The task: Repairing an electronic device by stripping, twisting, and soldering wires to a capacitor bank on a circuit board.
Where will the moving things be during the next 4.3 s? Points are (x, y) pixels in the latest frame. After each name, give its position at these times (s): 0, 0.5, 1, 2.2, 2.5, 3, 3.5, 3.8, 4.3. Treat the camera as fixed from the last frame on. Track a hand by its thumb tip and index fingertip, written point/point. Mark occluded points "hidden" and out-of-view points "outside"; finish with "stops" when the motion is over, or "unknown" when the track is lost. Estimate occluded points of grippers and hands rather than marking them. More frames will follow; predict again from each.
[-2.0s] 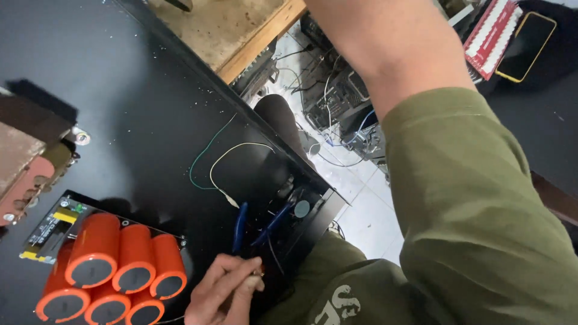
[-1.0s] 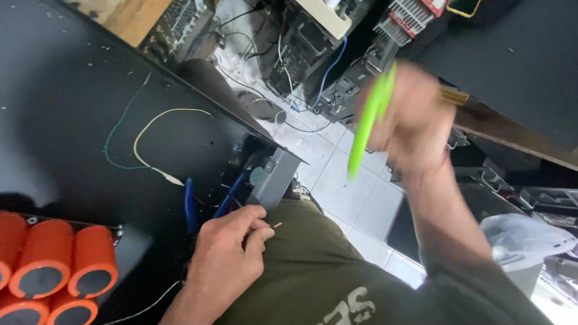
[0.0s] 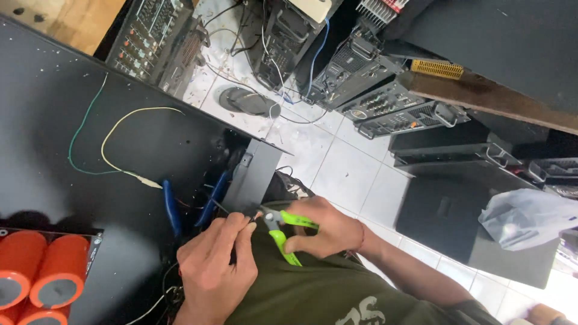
green-handled wire cutters: (284, 229) (310, 215) (294, 232) (286, 229) (284, 226) (281, 221) (282, 217) (297, 220) (292, 224)
left hand: (249, 219)/(246, 220) (255, 220)/(251, 222) (255, 220)/(250, 221) (255, 217)/(253, 219) (256, 216)/(253, 220) (258, 218)/(254, 219) (259, 218)/(254, 219) (257, 216)/(253, 219) (265, 219)/(256, 219)
right hand: (288, 248)/(287, 226) (303, 229)/(301, 225) (286, 242)/(303, 248) (279, 242)/(286, 238) (279, 240)/(296, 234) (277, 232)/(302, 228) (277, 224)/(290, 218) (289, 228)/(282, 210) (286, 235)/(282, 212)

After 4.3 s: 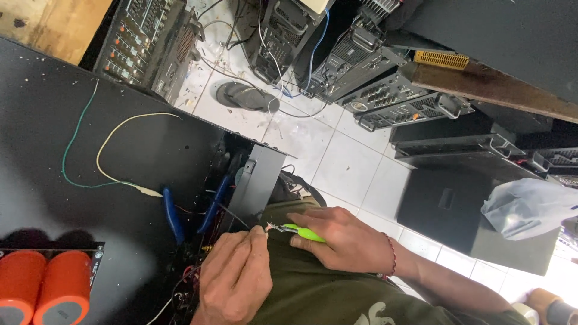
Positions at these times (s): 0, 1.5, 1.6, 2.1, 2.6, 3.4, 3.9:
green-handled wire cutters: (298, 231) (352, 163) (314, 209) (289, 234) (288, 232) outside hidden
black cable with stripped end: (266, 230) (261, 233) (258, 229) (254, 226) (255, 226) (221, 248) (231, 232)
left hand: (271, 231)/(262, 232) (261, 230)/(256, 229) (257, 228)/(252, 230) (255, 227)/(248, 228) (256, 228)/(249, 227) (209, 261)/(195, 241) (207, 261)/(159, 209)
right hand: (292, 243)/(287, 217) (345, 165)/(335, 170) (306, 213)/(304, 213) (280, 247)/(275, 226) (279, 245)/(277, 224) outside unknown

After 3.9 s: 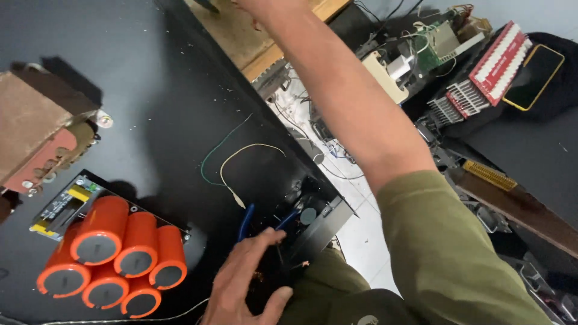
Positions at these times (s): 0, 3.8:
left hand: (284, 282)/(267, 225) (254, 278)/(263, 267)

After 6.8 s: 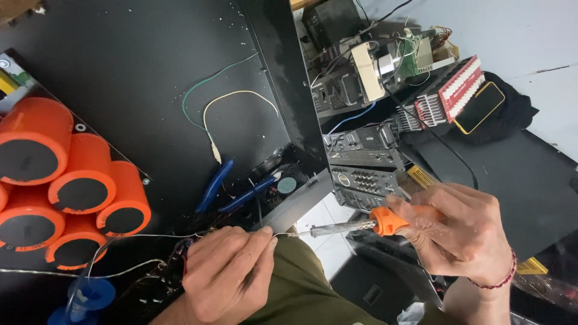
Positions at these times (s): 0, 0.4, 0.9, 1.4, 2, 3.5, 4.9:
silver solder wire: (164, 236) (166, 235) (168, 236) (170, 238) (169, 230) (172, 243) (173, 244)
left hand: (272, 230)/(269, 232) (274, 230)/(273, 233) (279, 234)/(277, 235) (283, 233)/(283, 240) (271, 240)/(278, 237) (281, 237)/(283, 236) (265, 242)/(278, 237)

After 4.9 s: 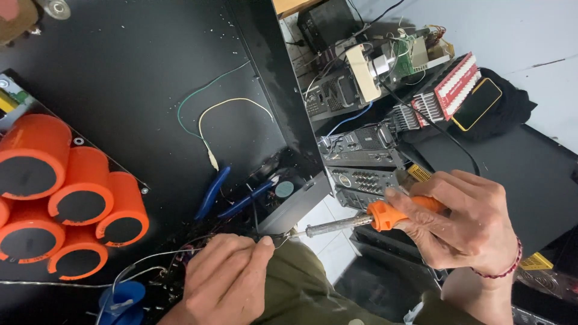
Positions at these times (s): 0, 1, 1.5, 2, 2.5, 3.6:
orange-handled soldering iron: (377, 217) (376, 217) (376, 217) (381, 214) (381, 214) (322, 179)
black cable with stripped end: (284, 236) (284, 236) (284, 236) (284, 236) (284, 236) (301, 247)
silver solder wire: (167, 252) (170, 249) (173, 249) (162, 240) (147, 246) (184, 263)
left hand: (259, 247)/(272, 242) (272, 239)/(275, 238) (273, 239)/(278, 237) (268, 243)/(265, 225) (253, 243)/(257, 241) (285, 246)/(275, 210)
right hand: (403, 213)/(387, 193) (401, 215)/(386, 192) (400, 216)/(384, 192) (405, 213)/(393, 189) (405, 214)/(394, 189) (306, 238)/(303, 219)

